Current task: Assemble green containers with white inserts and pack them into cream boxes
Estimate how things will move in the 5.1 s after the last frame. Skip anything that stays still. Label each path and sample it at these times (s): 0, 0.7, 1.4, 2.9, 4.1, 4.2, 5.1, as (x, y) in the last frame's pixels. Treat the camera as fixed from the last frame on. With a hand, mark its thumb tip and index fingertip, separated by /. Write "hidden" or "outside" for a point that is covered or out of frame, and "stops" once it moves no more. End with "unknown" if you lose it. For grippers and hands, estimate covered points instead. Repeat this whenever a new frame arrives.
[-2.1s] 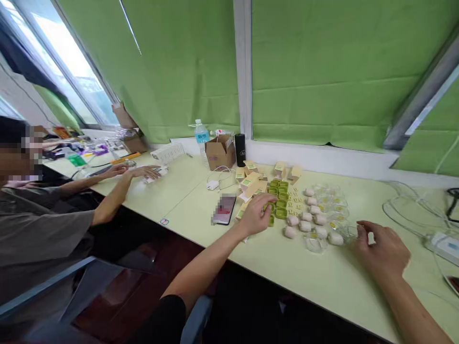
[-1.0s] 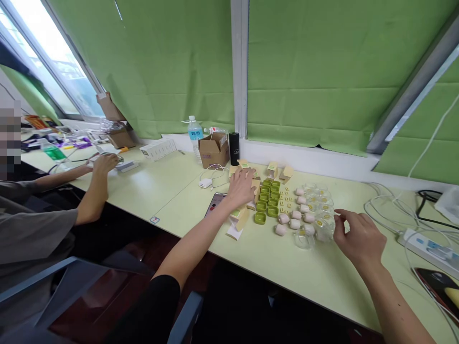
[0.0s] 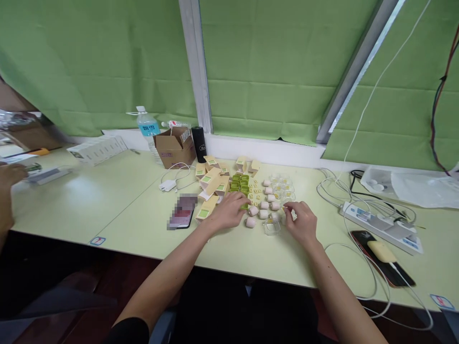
green container lid: hidden hidden (247, 187) (246, 181) (254, 190) (254, 190) (256, 193)
small yellow loop: hidden hidden hidden (263, 184) (265, 190) (264, 191) (260, 193)
left hand: (244, 210)/(251, 206) (230, 221)/(231, 213) (247, 194)/(247, 182) (251, 189)/(247, 174) (253, 195)/(258, 182) (254, 195)/(259, 183) (259, 201)/(265, 193)
right hand: (288, 209)/(284, 209) (277, 207)/(274, 207) (275, 203)/(271, 201) (265, 185)/(267, 186) (269, 189)/(268, 190) (266, 192)/(266, 191) (263, 194)/(257, 195)

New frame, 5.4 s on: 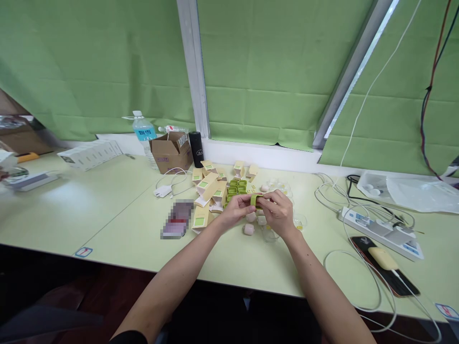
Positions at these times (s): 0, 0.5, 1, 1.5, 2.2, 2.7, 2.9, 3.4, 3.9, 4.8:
green container lid: (255, 200) (255, 197) (256, 198) (256, 197) (255, 198) (255, 197) (254, 196) (245, 189) (245, 189) (248, 194)
left hand: (258, 210)/(263, 198) (255, 205)/(258, 190) (254, 205)/(255, 194) (253, 204)/(254, 194) (253, 204)/(254, 195) (253, 203)/(254, 193) (253, 203)/(253, 194) (244, 195)/(246, 187) (247, 197)/(242, 185) (248, 201)/(247, 188)
right hand: (262, 200)/(255, 204) (262, 205)/(264, 198) (259, 205)/(255, 200) (258, 206)/(252, 200) (258, 206)/(252, 199) (258, 204)/(252, 199) (257, 204)/(250, 201) (271, 204)/(268, 205) (250, 231)/(251, 225) (249, 238)/(250, 229)

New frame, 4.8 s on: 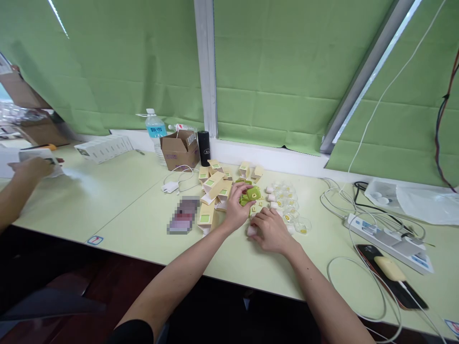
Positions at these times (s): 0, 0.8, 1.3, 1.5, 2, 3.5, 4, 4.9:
green container lid: (253, 194) (260, 195) (263, 200) (263, 201) (265, 203) (259, 203) stops
white rounded insert: (252, 230) (273, 199) (271, 202) (272, 202) (273, 202) (264, 204) stops
left hand: (253, 201)/(253, 188) (258, 199)/(262, 190) (267, 208)/(265, 195) (268, 209)/(266, 196) (270, 211)/(266, 198) (260, 198)/(261, 207) (267, 203)/(263, 207) (268, 205)/(263, 208)
right hand: (252, 238)/(253, 229) (272, 203)/(274, 198) (269, 203)/(269, 200) (269, 203)/(268, 201) (269, 202)/(268, 200) (265, 210)/(260, 198) stops

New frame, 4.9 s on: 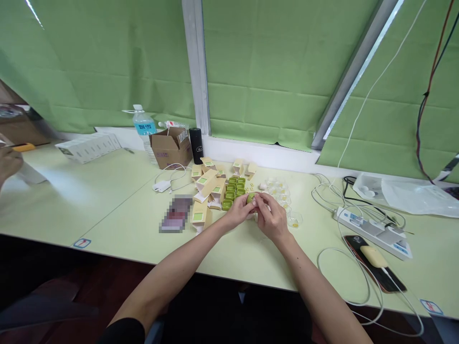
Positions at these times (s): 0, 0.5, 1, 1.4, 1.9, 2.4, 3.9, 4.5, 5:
green container lid: (251, 198) (250, 198) (250, 198) (247, 197) (241, 194) (239, 191) (254, 194) (256, 195) (256, 197)
white rounded insert: (255, 201) (252, 198) (249, 196) (247, 194) (240, 193) (239, 190) (258, 198) hidden hidden
clear plastic container: (266, 230) (266, 230) (266, 230) (266, 230) (266, 230) (266, 230) (264, 201) (263, 202) (261, 204)
left hand: (261, 201)/(256, 205) (262, 205)/(261, 197) (258, 202)/(260, 199) (243, 189)/(253, 191) (242, 185)/(244, 186) (246, 190)/(242, 187) (257, 202)/(256, 187) (256, 202)/(257, 188) (257, 202)/(256, 191)
right hand: (260, 206)/(254, 193) (259, 205)/(252, 193) (258, 205)/(253, 192) (262, 204)/(265, 189) (288, 193)/(288, 188) (274, 237)/(271, 235) (261, 203)/(261, 192) (259, 204)/(261, 193) (256, 205)/(259, 196)

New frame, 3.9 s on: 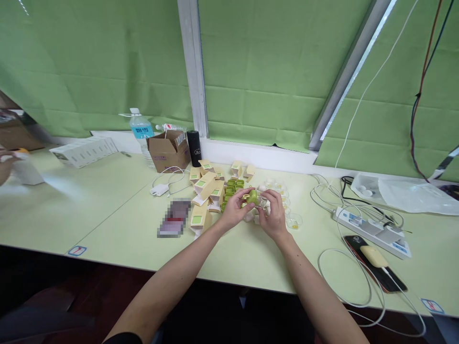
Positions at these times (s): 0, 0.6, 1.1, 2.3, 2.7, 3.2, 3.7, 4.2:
green container lid: (253, 196) (256, 198) (255, 199) (255, 232) stops
small yellow loop: hidden (249, 198) hidden (256, 229) stops
clear plastic container: (263, 204) (263, 204) (260, 206) (255, 238) stops
cream box with green label: (204, 182) (204, 182) (204, 182) (204, 182) (206, 182) (263, 179) (267, 185) (257, 189)
left hand: (256, 204)/(255, 189) (256, 204)/(256, 190) (256, 205)/(255, 193) (244, 219)/(260, 208) (211, 189)/(202, 173) (254, 193)/(249, 175) (252, 206)/(259, 189) (249, 202)/(257, 188)
right hand: (261, 205)/(260, 194) (259, 206)/(260, 196) (255, 207)/(259, 198) (276, 202)/(276, 192) (273, 200)/(273, 191) (258, 199)/(265, 190) (268, 197)/(274, 190) (260, 208)/(259, 191)

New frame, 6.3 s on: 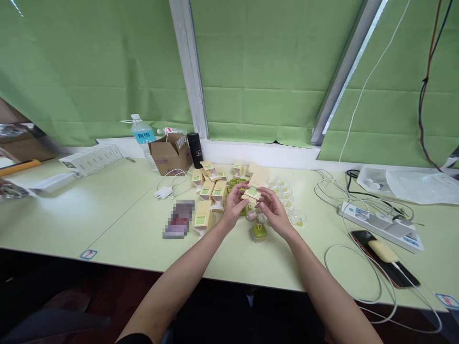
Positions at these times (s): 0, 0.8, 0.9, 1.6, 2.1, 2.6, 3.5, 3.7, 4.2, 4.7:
green container lid: (260, 230) (260, 230) (260, 230) (260, 230) (260, 230) (259, 229) (260, 209) (254, 210) (255, 218) (248, 224)
small yellow loop: (260, 227) (260, 227) (260, 227) (260, 227) (260, 227) (259, 226) (264, 205) (262, 209) (258, 217) hidden
clear plastic container: (260, 237) (260, 237) (260, 237) (260, 237) (260, 237) (259, 236) (251, 214) (246, 214) (246, 220) hidden
cream box with green label: (256, 186) (255, 186) (256, 186) (253, 190) (246, 194) (241, 216) (245, 228) (245, 228) stops
left hand: (250, 199)/(248, 189) (251, 197)/(250, 190) (251, 196)/(251, 191) (258, 201)/(241, 179) (242, 201)/(246, 185) (232, 219)/(236, 204) (246, 220)/(255, 212) (252, 220)/(257, 214) (241, 223)/(253, 208) (240, 225)/(255, 208)
right hand: (260, 203)/(257, 191) (259, 203)/(257, 192) (261, 200)/(259, 192) (259, 206)/(267, 188) (267, 207)/(265, 196) (264, 239)/(254, 226) (260, 218)/(256, 204) (253, 218)/(251, 204) (254, 226)/(250, 211) (253, 222)/(250, 226)

